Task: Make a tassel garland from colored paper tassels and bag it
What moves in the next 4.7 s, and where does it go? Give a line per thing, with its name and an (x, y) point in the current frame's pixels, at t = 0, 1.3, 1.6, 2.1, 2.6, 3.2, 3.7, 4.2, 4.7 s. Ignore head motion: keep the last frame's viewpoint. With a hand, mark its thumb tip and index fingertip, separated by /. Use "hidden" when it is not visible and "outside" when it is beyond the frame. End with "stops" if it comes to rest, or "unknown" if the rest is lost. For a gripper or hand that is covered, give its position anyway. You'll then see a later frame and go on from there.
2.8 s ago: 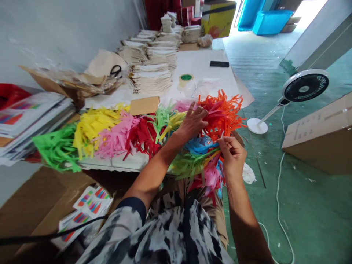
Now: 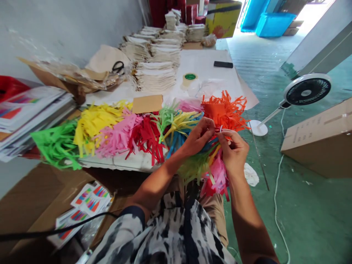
multicolored tassel garland bunch: (208, 166) (207, 166) (207, 164) (207, 166) (206, 168) (202, 165) (200, 163) (202, 163) (205, 163)
red paper tassel: (208, 144) (209, 141) (205, 137) (212, 140) (210, 141) (195, 143) (193, 143) (195, 140) (197, 140)
yellow paper tassel: (183, 122) (183, 122) (183, 122) (183, 122) (183, 122) (183, 122) (177, 122) (179, 115) (183, 105)
left hand: (216, 129)/(213, 129) (221, 130)/(216, 133) (207, 110)/(204, 115) (223, 128)/(218, 130) (222, 130)/(217, 132) (179, 136)/(180, 139) (167, 131)/(168, 130) (171, 106)/(168, 101) (173, 89)/(169, 87)
right hand: (218, 134)/(217, 135) (216, 136)/(215, 138) (214, 137)/(213, 139) (217, 136)/(223, 122) (215, 136)/(215, 136) (217, 136)/(218, 140) (214, 134)/(215, 139) (219, 132)/(220, 137) (220, 132)/(220, 137)

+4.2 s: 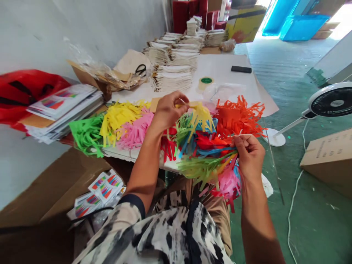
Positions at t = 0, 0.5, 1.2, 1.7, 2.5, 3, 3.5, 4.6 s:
yellow paper tassel: (199, 116) (207, 107) (185, 116) (173, 121) stops
pink paper tassel: (209, 108) (209, 108) (209, 108) (209, 107) (213, 116) (224, 130) (220, 131) (214, 131)
left hand: (189, 107)/(187, 103) (195, 91)/(191, 89) (217, 134)/(215, 132) (201, 108)/(196, 111) (221, 116)/(221, 111) (224, 131)/(220, 129) (225, 133)/(222, 133) (222, 136)/(216, 134)
right hand: (235, 136)/(235, 141) (236, 136)/(235, 141) (230, 135)/(229, 140) (231, 133)/(230, 138) (235, 134)/(233, 139) (236, 134)/(236, 138) (232, 133)/(233, 134) (221, 134)/(219, 134)

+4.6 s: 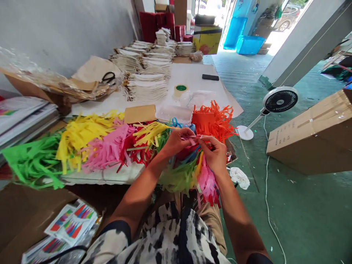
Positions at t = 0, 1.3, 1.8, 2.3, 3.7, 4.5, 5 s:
pink paper tassel: (191, 139) (199, 138) (198, 139) (198, 139) (195, 138) (200, 140) (198, 142)
left hand: (200, 141)/(195, 140) (202, 141)/(198, 140) (201, 142)/(196, 140) (201, 141)/(196, 141) (198, 135)/(192, 137) (196, 138)/(194, 139) (201, 139)/(200, 133)
right hand: (200, 140)/(197, 140) (200, 141)/(199, 141) (200, 141)/(199, 141) (199, 141)/(199, 142) (198, 143)/(199, 144) (196, 145)/(196, 146) (196, 148)/(197, 149)

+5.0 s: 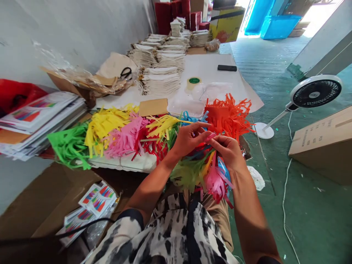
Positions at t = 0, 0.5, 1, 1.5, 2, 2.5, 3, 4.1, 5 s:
multicolored tassel garland bunch: (205, 169) (205, 170) (206, 170) (207, 165) (209, 167) (212, 165) (208, 165) (206, 165) (204, 166)
yellow paper tassel: (162, 126) (162, 126) (162, 126) (162, 126) (162, 126) (162, 126) (157, 125) (173, 134) (170, 135)
pink paper tassel: (209, 136) (208, 137) (208, 138) (209, 139) (209, 139) (198, 146) (189, 145) hidden hidden
left hand: (212, 133)/(211, 127) (208, 128)/(207, 128) (215, 136)/(215, 132) (208, 146)/(207, 146) (211, 146)/(207, 147) (190, 136)/(193, 139) (186, 118)/(188, 117) (215, 136)/(214, 133) (208, 132)/(207, 133)
right hand: (207, 142)/(208, 144) (209, 138)/(208, 141) (213, 135)/(213, 136) (219, 135)/(219, 135) (223, 132)/(223, 135) (232, 129)/(232, 133) (221, 130)/(220, 133) (215, 131)/(216, 129) (210, 130)/(210, 130)

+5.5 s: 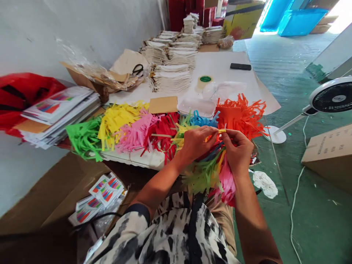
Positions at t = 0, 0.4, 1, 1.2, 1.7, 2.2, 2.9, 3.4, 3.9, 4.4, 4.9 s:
multicolored tassel garland bunch: (212, 169) (213, 168) (213, 169) (214, 169) (214, 170) (215, 172) (220, 159) (209, 161) (209, 164) stops
yellow paper tassel: (181, 136) (181, 135) (183, 135) (184, 136) (183, 139) (185, 140) (206, 132) (199, 136) hidden hidden hidden
light green paper tassel: (185, 122) (185, 122) (185, 122) (185, 122) (185, 122) (185, 122) (185, 122) (188, 126) (189, 126) (189, 126) (200, 132)
left hand: (218, 134)/(219, 132) (212, 130)/(213, 130) (215, 132)/(214, 130) (218, 137)/(218, 134) (224, 132)/(221, 134) (226, 133)/(225, 132) (172, 150)/(182, 151) (189, 119)/(188, 117) (216, 135)/(213, 135) (214, 134)/(214, 134) (210, 130)/(210, 129)
right hand: (222, 133)/(221, 132) (223, 133)/(221, 135) (219, 135)/(218, 139) (220, 134)/(219, 139) (220, 136)/(220, 140) (221, 137)/(223, 134) (247, 127)/(245, 126) (224, 129)/(223, 128) (217, 130)/(217, 129) (215, 130)/(215, 130) (213, 131)/(213, 131)

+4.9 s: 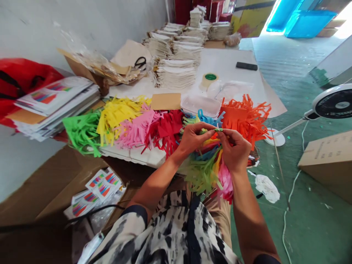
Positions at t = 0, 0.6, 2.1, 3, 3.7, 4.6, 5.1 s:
multicolored tassel garland bunch: (210, 166) (210, 166) (211, 169) (220, 188) (199, 199) (188, 200) (189, 196)
light green paper tassel: (205, 132) (204, 130) (211, 140) (215, 150) (197, 149) (184, 149) (186, 150)
left hand: (216, 131)/(216, 130) (212, 122)/(207, 122) (221, 126)/(219, 127) (227, 170)/(230, 160) (203, 171)/(203, 164) (191, 181)/(192, 168) (193, 185)/(191, 167)
right hand: (219, 132)/(218, 132) (216, 133)/(215, 135) (221, 137)/(220, 133) (237, 155)/(237, 156) (214, 159)/(215, 156) (209, 155)/(207, 153) (212, 154)/(212, 152)

